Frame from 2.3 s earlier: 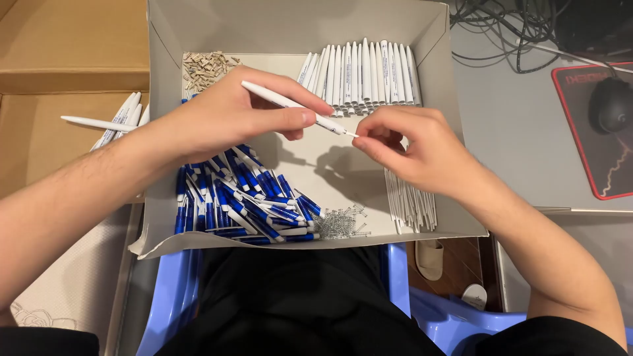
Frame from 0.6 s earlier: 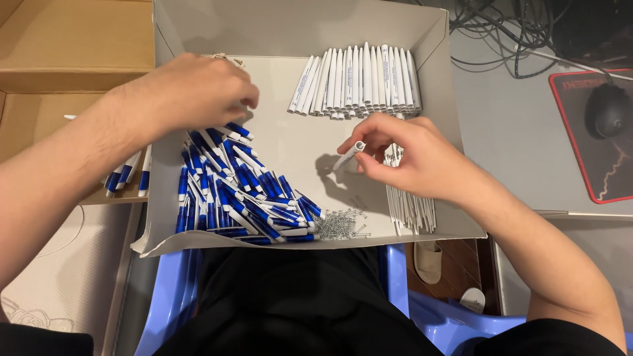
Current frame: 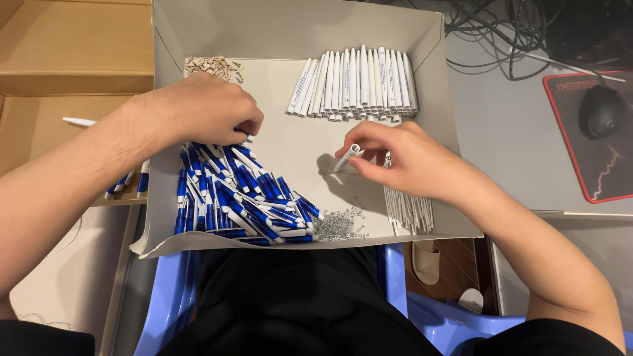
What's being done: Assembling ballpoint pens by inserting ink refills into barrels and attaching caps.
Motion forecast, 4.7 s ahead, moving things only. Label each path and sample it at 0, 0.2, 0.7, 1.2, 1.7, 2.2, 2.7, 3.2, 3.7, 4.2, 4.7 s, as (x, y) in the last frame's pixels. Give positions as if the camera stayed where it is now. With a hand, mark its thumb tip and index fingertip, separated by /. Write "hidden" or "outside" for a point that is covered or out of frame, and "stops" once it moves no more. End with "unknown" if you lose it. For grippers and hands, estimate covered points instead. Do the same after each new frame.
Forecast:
white pen barrel: (347, 157) (347, 155) (359, 142) (359, 143) (361, 141) (362, 148) (355, 152) stops
blue pen cap with white clip: (241, 135) (252, 112) (302, 121) (308, 134) (311, 132) (315, 145) (311, 156) (308, 158) (306, 154) stops
left hand: (240, 137)/(248, 134) (262, 117)/(277, 106) (287, 123)/(288, 110) (294, 142)/(287, 131) (295, 142)/(286, 136) (299, 153)/(296, 144) (298, 163)/(313, 148) (302, 166)/(307, 156) (302, 160)/(311, 154) stops
right hand: (356, 159)/(349, 150) (352, 159)/(338, 154) (355, 144)/(337, 134) (351, 149)/(335, 139) (353, 149)/(340, 138) (355, 155)/(328, 140) (346, 165)/(332, 147) (345, 154)/(335, 153) (350, 159)/(345, 152) (349, 160)/(341, 145) (346, 152)/(335, 154)

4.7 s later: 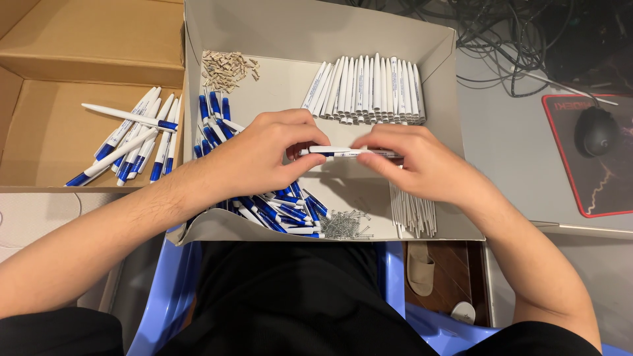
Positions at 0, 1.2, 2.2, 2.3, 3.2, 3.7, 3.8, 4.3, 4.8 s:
right hand: (361, 154)/(351, 154) (361, 151)/(356, 159) (362, 163)/(362, 154) (361, 158)/(360, 155) (361, 154)/(359, 164) (362, 149)/(366, 168) (359, 161)/(355, 157) (361, 152)/(357, 162) (363, 151)/(360, 164)

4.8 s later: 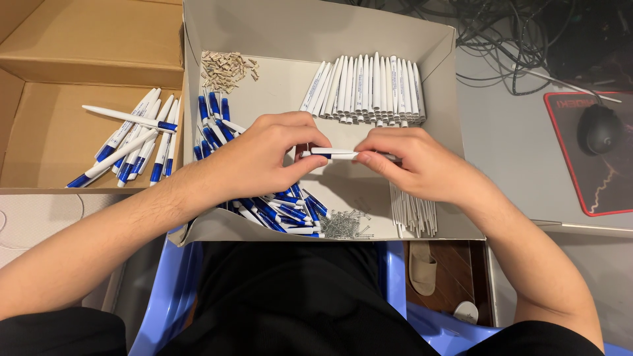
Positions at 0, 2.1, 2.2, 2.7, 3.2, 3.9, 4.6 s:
white pen barrel: (362, 155) (96, 75) (107, 90) (143, 107) (151, 106) stops
blue pen cap with white clip: (322, 152) (30, 60) (44, 76) (101, 121) (112, 118) stops
left hand: (321, 158)/(328, 157) (18, 49)/(24, 39) (34, 69)/(41, 59) (113, 127)/(100, 118) (123, 88)/(108, 78) (296, 160)/(295, 158) (359, 203)/(358, 201)
right hand: (361, 151)/(359, 163) (366, 179)/(362, 184) (365, 179)/(361, 183) (367, 180)/(363, 187) (378, 192)/(382, 197) (393, 190)/(405, 188) (391, 191)/(406, 197)

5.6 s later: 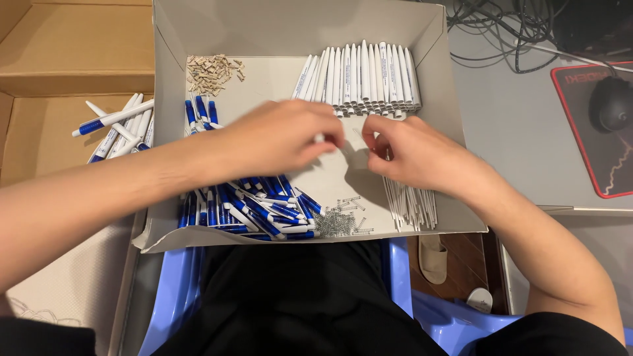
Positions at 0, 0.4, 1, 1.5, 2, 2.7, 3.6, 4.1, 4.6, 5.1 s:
thin white ink refill: (386, 151) (358, 151) (361, 155) (369, 146) (375, 146) (369, 134) (369, 149) (371, 148) (365, 156) (367, 159)
small metal spring: hidden (314, 136) (326, 146) (339, 141) (341, 137) (345, 132) (344, 152) (345, 150) (349, 139) hidden
white pen barrel: (301, 79) (301, 79) (301, 79) (301, 79) (301, 79) (301, 79) (297, 89) (289, 59) (299, 79) (320, 96)
left hand: (328, 147)/(336, 148) (297, 133)/(305, 138) (311, 142)/(317, 146) (327, 141)/(331, 144) (338, 138)/(336, 149) (297, 89)/(299, 76) (299, 104)/(292, 95) (293, 83)/(286, 83) (324, 107)/(320, 86) (333, 119)/(336, 99)
right hand: (372, 161)/(371, 154) (362, 155)/(351, 153) (359, 158)/(350, 158) (357, 147)/(348, 148) (363, 143)/(361, 156) (361, 132)/(357, 138) (356, 152)/(355, 156) (356, 148)/(355, 155) (353, 147)/(358, 151) (354, 146)/(359, 150)

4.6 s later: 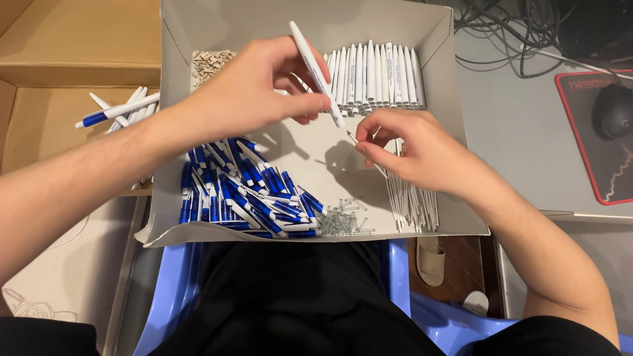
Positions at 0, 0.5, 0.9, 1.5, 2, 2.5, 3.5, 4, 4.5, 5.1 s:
thin white ink refill: (369, 155) (371, 158) (384, 142) (380, 142) (355, 134) hidden hidden hidden hidden hidden
white pen barrel: (316, 74) (339, 92) (324, 114) (309, 145) (310, 147) (318, 149) (335, 147) (320, 152) stops
left hand: (330, 105)/(327, 84) (339, 117)/(342, 98) (332, 124)/(347, 123) (319, 149)/(326, 150) (321, 153)/(328, 153) (336, 161)/(328, 158) (267, 110)/(259, 108) (223, 97)/(226, 105) (223, 76)/(211, 75) (228, 64)/(238, 79)
right hand: (357, 146)/(362, 150) (358, 146)/(363, 149) (364, 138)/(363, 141) (372, 143)/(353, 139) (370, 127)/(359, 110) (350, 153)/(342, 130) (358, 144)/(363, 121) stops

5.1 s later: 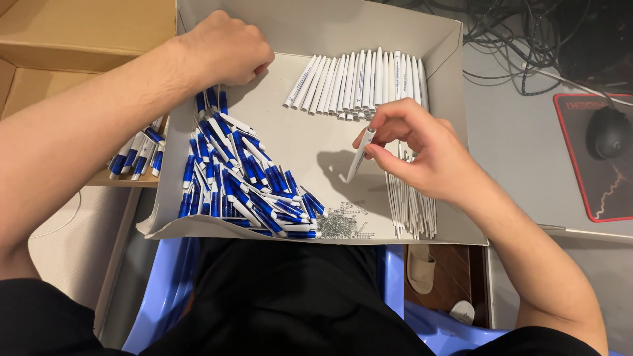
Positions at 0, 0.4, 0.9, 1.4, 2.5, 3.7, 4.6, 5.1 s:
white pen barrel: (360, 155) (360, 154) (359, 153) (363, 154) (362, 155) (362, 156) (368, 148) (373, 152)
blue pen cap with white clip: hidden hidden hidden hidden hidden hidden (299, 93) (330, 132)
left hand: (241, 60)/(249, 76) (258, 62)/(260, 64) (318, 85)/(331, 80) (356, 135)/(364, 133) (356, 137)/(354, 136) (263, 103)/(267, 103) (295, 106)/(296, 82) (322, 143)/(326, 124)
right hand: (370, 152)/(376, 129) (369, 152)/(379, 127) (366, 151)/(367, 120) (362, 155)/(368, 147) (362, 157)/(366, 146) (362, 156)/(364, 143) (368, 150)/(365, 140) (364, 155)/(359, 145)

